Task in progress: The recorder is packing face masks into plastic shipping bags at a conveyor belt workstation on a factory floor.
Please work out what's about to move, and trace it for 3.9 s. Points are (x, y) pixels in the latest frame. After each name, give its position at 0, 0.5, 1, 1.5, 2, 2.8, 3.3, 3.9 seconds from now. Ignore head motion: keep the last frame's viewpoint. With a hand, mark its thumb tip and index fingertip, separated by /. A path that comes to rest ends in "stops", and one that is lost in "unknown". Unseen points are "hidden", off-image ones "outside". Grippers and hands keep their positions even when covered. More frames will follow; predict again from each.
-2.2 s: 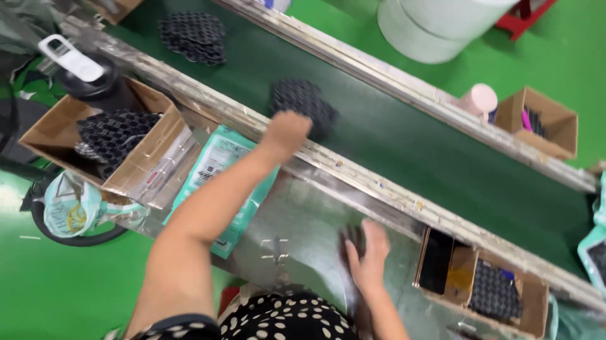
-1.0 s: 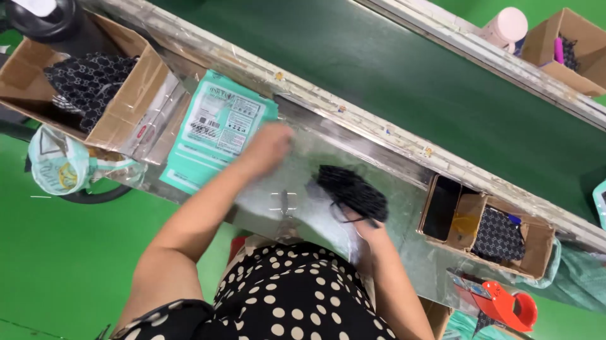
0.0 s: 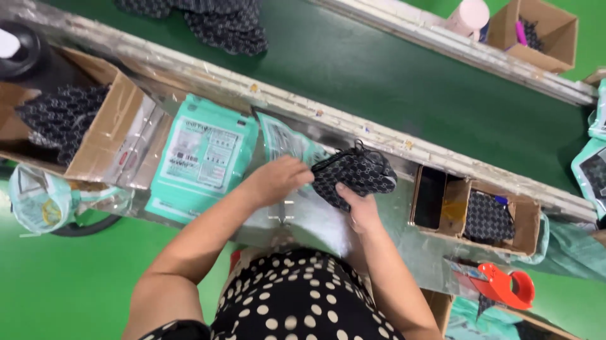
stack of black patterned face masks: (354, 176) (341, 183) (351, 181) (362, 175) (333, 194) (306, 209) (304, 216) (441, 157)
teal printed plastic bag: (289, 146) (276, 175) (274, 162) (299, 155) (287, 199) (289, 206) (303, 211) (440, 154)
left hand: (298, 186)/(307, 179) (302, 196)/(317, 192) (295, 185)/(307, 178) (303, 194)/(316, 190) (308, 171)/(307, 170) (314, 178)/(309, 183) (324, 195)/(323, 189) (305, 163)/(301, 146)
right hand: (335, 190)/(335, 180) (322, 201)/(322, 191) (339, 200)/(341, 191) (347, 189)/(352, 182) (323, 206)/(319, 204) (324, 210)/(324, 207) (334, 199)/(341, 184) (467, 186)/(457, 177)

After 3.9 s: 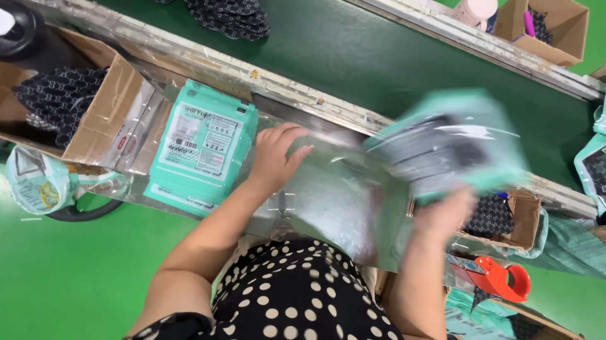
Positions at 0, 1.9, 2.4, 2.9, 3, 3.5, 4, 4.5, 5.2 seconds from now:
stack of black patterned face masks: (229, 16) (229, 16) (229, 16) (325, 34) (322, 34) (328, 10) (370, 189) (345, 189) (333, 188)
left hand: (309, 150)/(305, 133) (302, 163)/(299, 146) (313, 64)/(309, 43) (335, 58)/(344, 29) (324, 52)/(338, 29) (327, 45)/(347, 27) (322, 200)/(328, 145) (320, 197)/(330, 152) (219, 111)/(213, 102)

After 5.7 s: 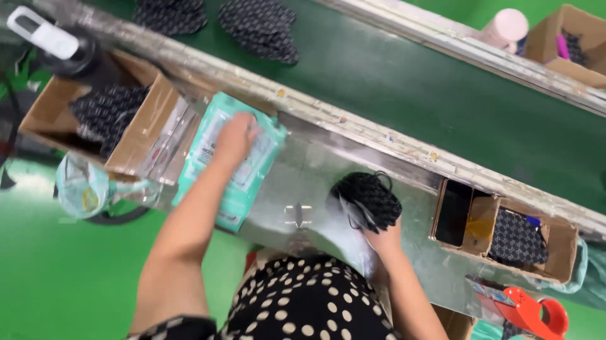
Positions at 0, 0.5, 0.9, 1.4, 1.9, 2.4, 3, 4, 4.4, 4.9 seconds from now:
stack of black patterned face masks: (367, 200) (368, 198) (341, 202) (341, 211) (347, 219) hidden hidden hidden hidden hidden
stack of black patterned face masks: (259, 28) (259, 28) (259, 28) (259, 28) (259, 28) (259, 28) (259, 28) (259, 28) (362, 59) (388, 208)
teal printed plastic bag: (233, 151) (303, 181) (311, 204) (332, 197) (337, 210) hidden hidden hidden hidden hidden
left hand: (260, 132)/(252, 125) (328, 213)/(341, 211) (344, 189)/(343, 190) (355, 184)/(352, 182) (357, 206)/(357, 200) (502, 320)/(511, 310) (479, 282)/(491, 274) (411, 225)/(429, 223) (363, 95)/(354, 49) (355, 199)/(380, 193)
right hand: (362, 218)/(360, 201) (350, 209)/(353, 199) (343, 224)/(342, 207) (351, 219)/(357, 209) (361, 214)/(360, 208) (451, 206)/(443, 201) (380, 205)/(381, 202) (375, 210)/(378, 206) (377, 213)/(379, 210) (389, 201)/(413, 187)

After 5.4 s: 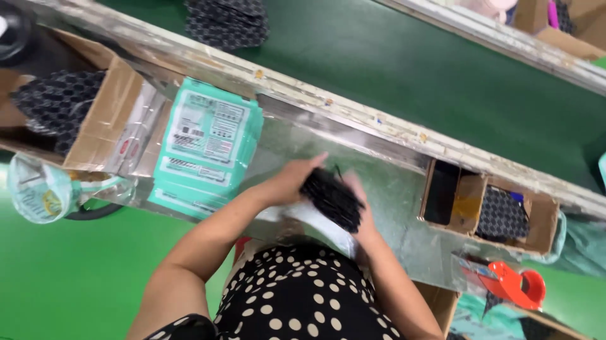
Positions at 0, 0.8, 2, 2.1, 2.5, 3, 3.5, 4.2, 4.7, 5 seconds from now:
stack of black patterned face masks: (332, 199) (341, 194) (353, 193) (339, 199) (324, 218) (331, 217) (333, 196) hidden hidden hidden
stack of black patterned face masks: (227, 22) (227, 22) (227, 22) (227, 22) (227, 22) (227, 22) (227, 22) (367, 70) (358, 180) (364, 189)
teal printed plastic bag: (210, 130) (214, 131) (317, 182) (311, 192) (322, 209) (340, 213) (342, 195) hidden hidden hidden
left hand: (315, 216)/(327, 160) (230, 107)/(218, 93) (324, 168)/(322, 164) (326, 177)/(324, 176) (339, 190)/(336, 191) (343, 192)/(343, 188) (330, 173)/(333, 167) (342, 87)/(356, 80) (328, 200)/(335, 148) (338, 215)/(353, 152)
right hand: (331, 206)/(354, 180) (344, 207)/(343, 194) (328, 209)/(330, 194) (324, 212)/(326, 195) (316, 212)/(318, 190) (342, 194)/(343, 191) (361, 195)/(366, 199) (388, 188)/(427, 168) (346, 198)/(374, 166) (332, 208)/(384, 181)

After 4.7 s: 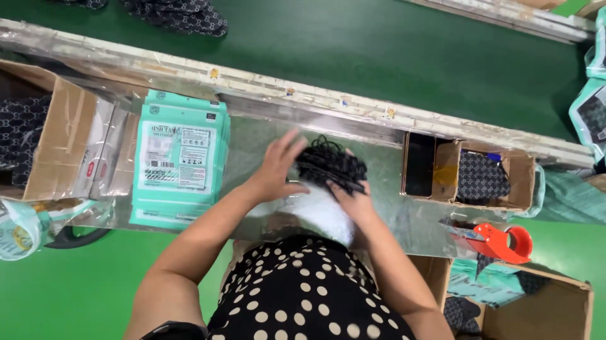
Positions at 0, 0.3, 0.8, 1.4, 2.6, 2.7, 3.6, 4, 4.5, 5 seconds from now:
stack of black patterned face masks: (331, 167) (334, 176) (325, 197) (336, 176) (346, 165) (344, 169) (303, 186) (294, 209) (410, 123) hidden
stack of black patterned face masks: (178, 15) (178, 15) (178, 15) (178, 15) (178, 15) (178, 15) (178, 15) (178, 15) (178, 15) (250, 10)
teal printed plastic bag: (180, 156) (180, 156) (180, 156) (185, 158) (263, 143) (259, 161) (293, 184) (293, 210) (413, 117) hidden
left hand: (308, 192)/(304, 139) (319, 206)/(323, 141) (280, 175)/(293, 162) (203, 130)/(191, 123) (290, 190)/(301, 185) (298, 190)/(309, 185) (305, 165)/(300, 161) (310, 191)/(308, 187) (272, 140)/(269, 128) (300, 54)/(269, 4)
right hand: (327, 187)/(349, 151) (313, 200)/(354, 164) (326, 196)/(331, 170) (330, 194)/(328, 180) (323, 180)/(323, 180) (318, 189)/(318, 183) (325, 191)/(328, 183) (318, 190)/(317, 185) (441, 155)/(433, 156) (332, 189)/(333, 176)

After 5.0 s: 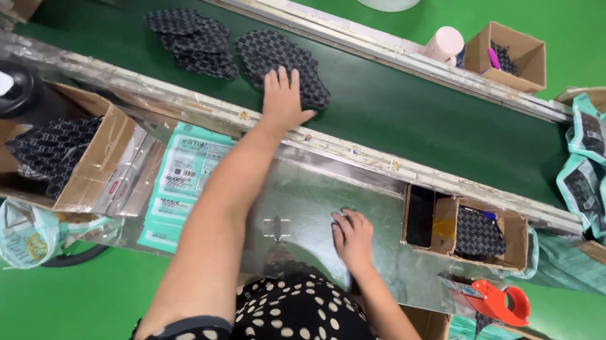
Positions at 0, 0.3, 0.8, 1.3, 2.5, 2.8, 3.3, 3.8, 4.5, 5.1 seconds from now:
stack of black patterned face masks: (282, 68) (329, 117) (340, 214) (337, 217) (338, 220) (338, 214) (342, 215) (321, 233) (294, 265) (318, 238)
teal printed plastic bag: (192, 170) (192, 170) (192, 170) (192, 170) (203, 162) (208, 166) (277, 196) (281, 226) (293, 244) (313, 234)
left hand: (315, 105)/(294, 64) (327, 131)/(335, 129) (321, 240)/(331, 181) (266, 187)/(266, 177) (214, 141)/(201, 133) (229, 147)/(222, 144) (305, 227)/(311, 221) (314, 209)/(309, 207) (318, 224)/(315, 216) (315, 218)/(310, 214)
right hand: (333, 227)/(335, 215) (356, 218)/(374, 195) (320, 236)/(369, 198) (335, 233)/(329, 223) (343, 240)/(340, 226) (350, 218)/(355, 207) (322, 225)/(323, 216) (311, 244)/(310, 237) (325, 236)/(327, 225) (327, 228)/(329, 226)

